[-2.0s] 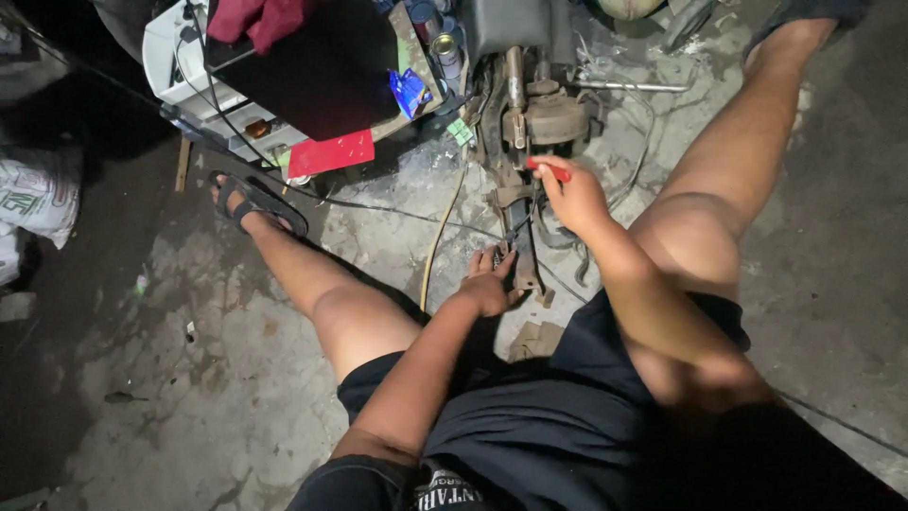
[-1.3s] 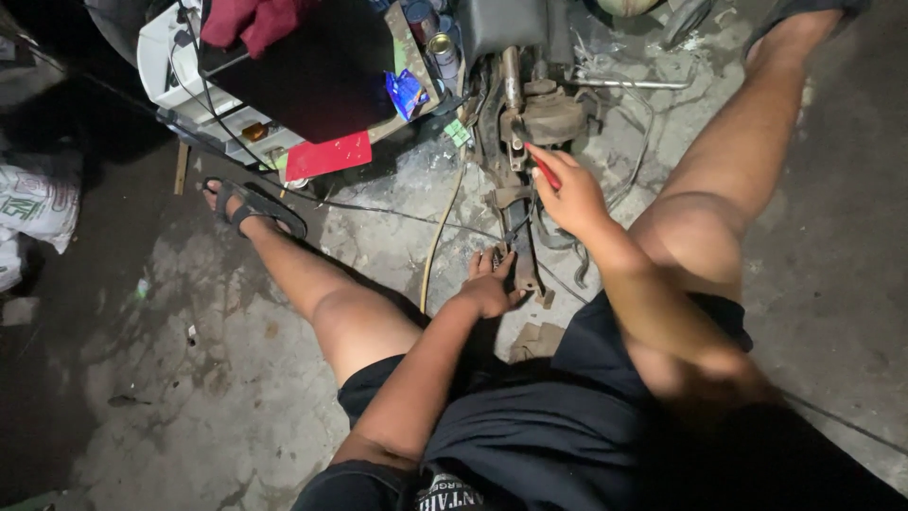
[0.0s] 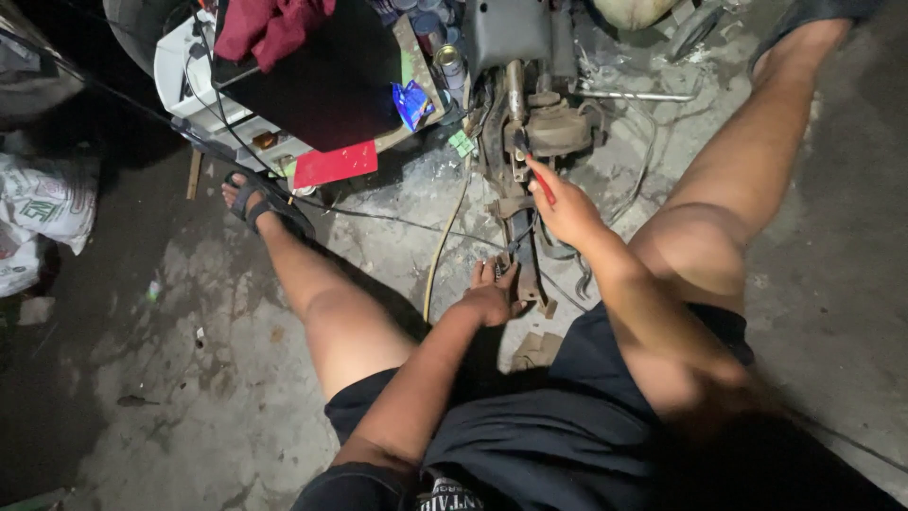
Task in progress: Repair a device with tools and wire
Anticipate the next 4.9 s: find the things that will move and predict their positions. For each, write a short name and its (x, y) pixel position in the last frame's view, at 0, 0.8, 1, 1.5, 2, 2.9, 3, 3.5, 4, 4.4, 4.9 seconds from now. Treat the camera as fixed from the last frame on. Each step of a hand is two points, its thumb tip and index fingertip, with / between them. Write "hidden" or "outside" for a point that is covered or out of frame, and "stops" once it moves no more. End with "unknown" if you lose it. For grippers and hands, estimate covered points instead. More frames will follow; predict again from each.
red-handled brush: (536, 170) (547, 180) (545, 180) (544, 182) (546, 173) (556, 164) (558, 162) (545, 166) (548, 175) (548, 170) (542, 179)
left hand: (525, 304)/(514, 266) (527, 303)/(513, 266) (526, 303)/(515, 265) (527, 305)/(514, 269) (534, 257)/(500, 216) (520, 176)/(515, 175) (526, 180)/(521, 178) (516, 200)/(516, 182) (515, 202)/(503, 181) (525, 201)/(519, 172) (525, 206)/(516, 176)
right hand: (534, 188)/(526, 161) (542, 179)/(531, 172) (540, 176)/(526, 169) (542, 179)/(528, 176) (546, 167)/(532, 159) (553, 161)/(541, 152) (557, 158)/(542, 150) (541, 161)/(529, 155) (543, 171)/(529, 164) (536, 162)/(524, 148) (534, 174)/(529, 166)

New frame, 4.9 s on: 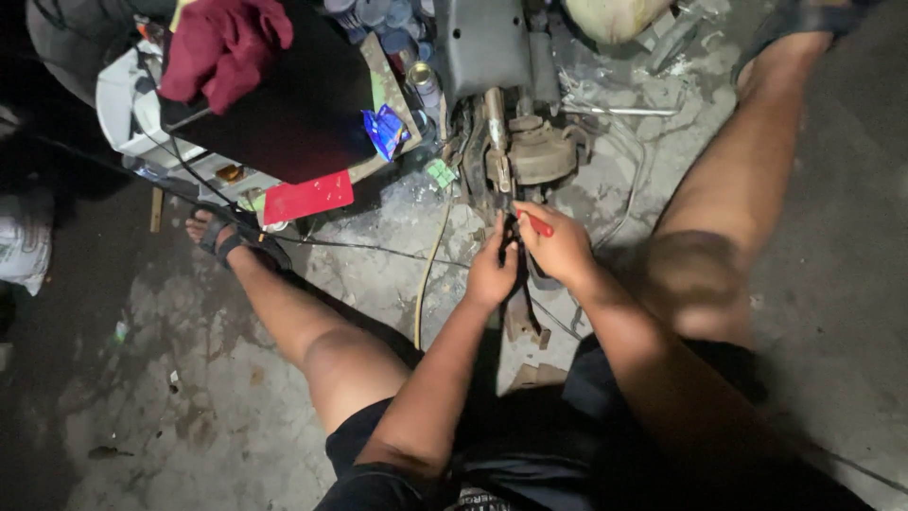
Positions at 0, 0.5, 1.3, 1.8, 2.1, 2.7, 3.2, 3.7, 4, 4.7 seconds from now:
red-handled brush: (529, 219) (527, 221) (556, 189) (545, 197) (538, 203) (532, 206) (525, 219) (525, 238) (527, 245) (519, 239)
left hand: (513, 245)/(501, 213) (533, 303)/(502, 266) (524, 208)/(481, 192) (504, 210)/(505, 208) (493, 216)/(498, 208) (496, 211)/(508, 210) (479, 223)/(488, 224) (521, 317)/(495, 277) (527, 327)/(491, 285) (522, 317)/(490, 287)
right hand: (521, 215)/(515, 205) (522, 222)/(515, 208) (565, 181)/(544, 187) (537, 191)/(527, 185) (529, 196)/(521, 194) (523, 200)/(515, 198) (518, 214)/(512, 221) (515, 240)/(517, 256) (516, 250)/(516, 260) (508, 242)/(512, 256)

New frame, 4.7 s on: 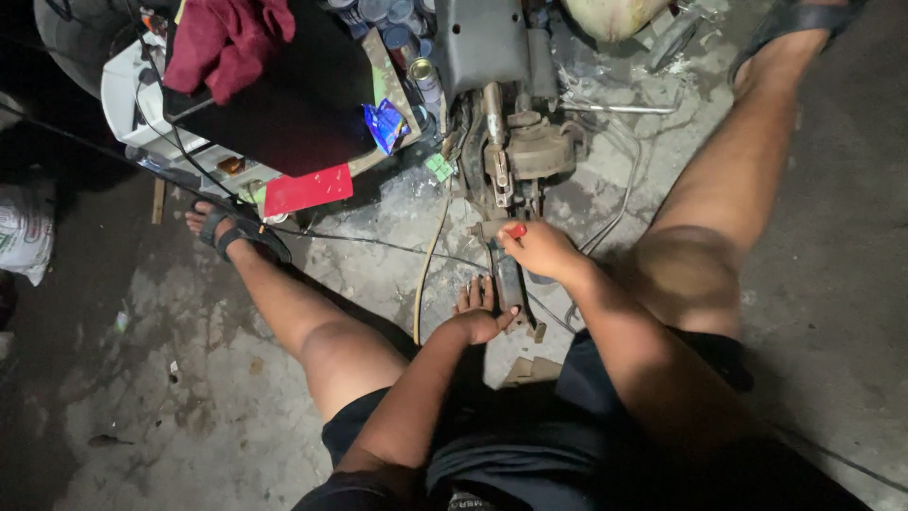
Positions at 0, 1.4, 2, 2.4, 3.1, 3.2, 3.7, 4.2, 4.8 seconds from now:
red-handled brush: (515, 231) (513, 236) (512, 236) (513, 237) (504, 238) (508, 242) (532, 245) (670, 223) (690, 247)
right hand: (504, 234)/(508, 248) (502, 240)/(506, 253) (503, 239)/(509, 257) (502, 241)/(508, 257) (491, 243)/(498, 255) (495, 246)/(494, 252) (519, 242)/(515, 240) (658, 225)/(658, 204) (677, 246)/(678, 238)

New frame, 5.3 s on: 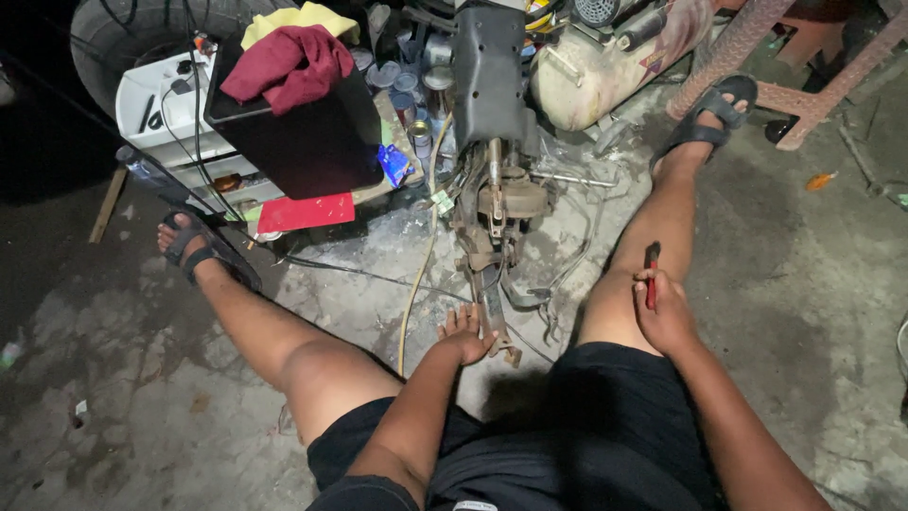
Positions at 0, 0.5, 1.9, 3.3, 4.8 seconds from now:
red-handled brush: (651, 280) (657, 301) (669, 226) (703, 269) (850, 268)
left hand: (498, 330)/(474, 307) (497, 333)/(475, 308) (494, 347)/(476, 314) (504, 291)/(490, 259) (451, 448)/(408, 437)
right hand: (638, 282)/(640, 275) (640, 310)/(644, 294) (665, 265)/(631, 222) (695, 293)/(660, 270) (853, 304)/(785, 252)

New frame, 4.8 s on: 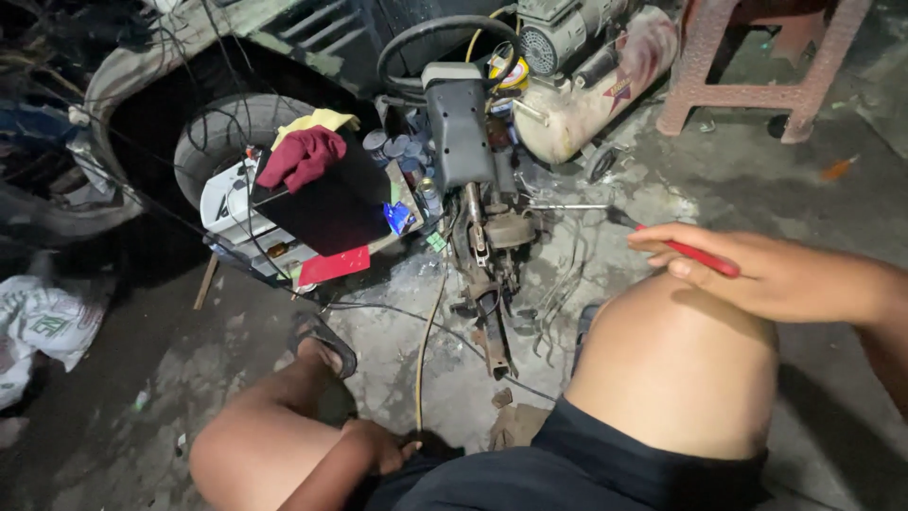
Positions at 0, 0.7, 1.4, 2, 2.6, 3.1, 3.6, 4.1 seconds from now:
red-handled brush: (677, 246) (585, 241) (493, 195) (524, 213) (497, 219) (487, 217) (469, 213) (507, 218)
left hand: (422, 449)/(395, 444) (462, 327)/(444, 336) (492, 254)/(480, 258) (501, 264)/(493, 270) stops
right hand: (678, 275)/(630, 240) (578, 237)/(568, 264) (480, 204)/(502, 215) (521, 210)/(524, 222) (499, 223)/(497, 226) (491, 218)/(493, 221) (481, 217)/(483, 221) (516, 227)/(529, 231)

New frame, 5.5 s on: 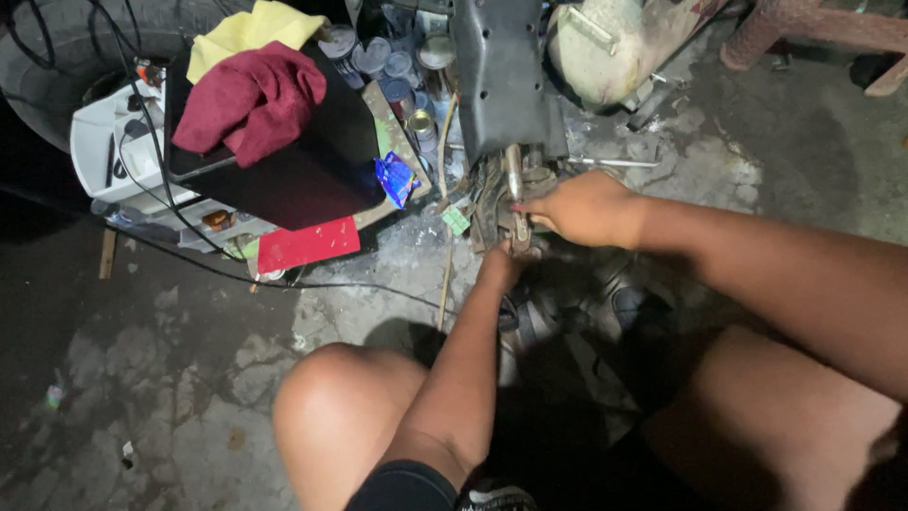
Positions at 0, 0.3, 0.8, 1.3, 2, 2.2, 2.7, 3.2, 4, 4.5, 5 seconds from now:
red-handled brush: (519, 207) (526, 208) (546, 216) (531, 213) (591, 252) (601, 251) (621, 255) (620, 256) (612, 257) (602, 251) (532, 210)
left hand: (531, 254)/(522, 249) (529, 255)/(523, 248) (535, 254)/(520, 245) (540, 251)/(521, 246) (537, 237)/(507, 235) (532, 232)/(508, 235) (526, 225)/(508, 227) (525, 225)/(504, 228) (537, 240)/(515, 255) (541, 243)/(519, 249) (534, 250)/(515, 253)
right hand: (529, 216)/(531, 219) (543, 222)/(531, 217) (559, 226)/(559, 227) (545, 224)/(539, 223) (602, 255)/(593, 254) (613, 253)/(601, 253) (631, 254)/(621, 254) (627, 252)/(618, 255) (622, 254)/(608, 256) (611, 251)/(601, 254) (550, 216)/(543, 216)

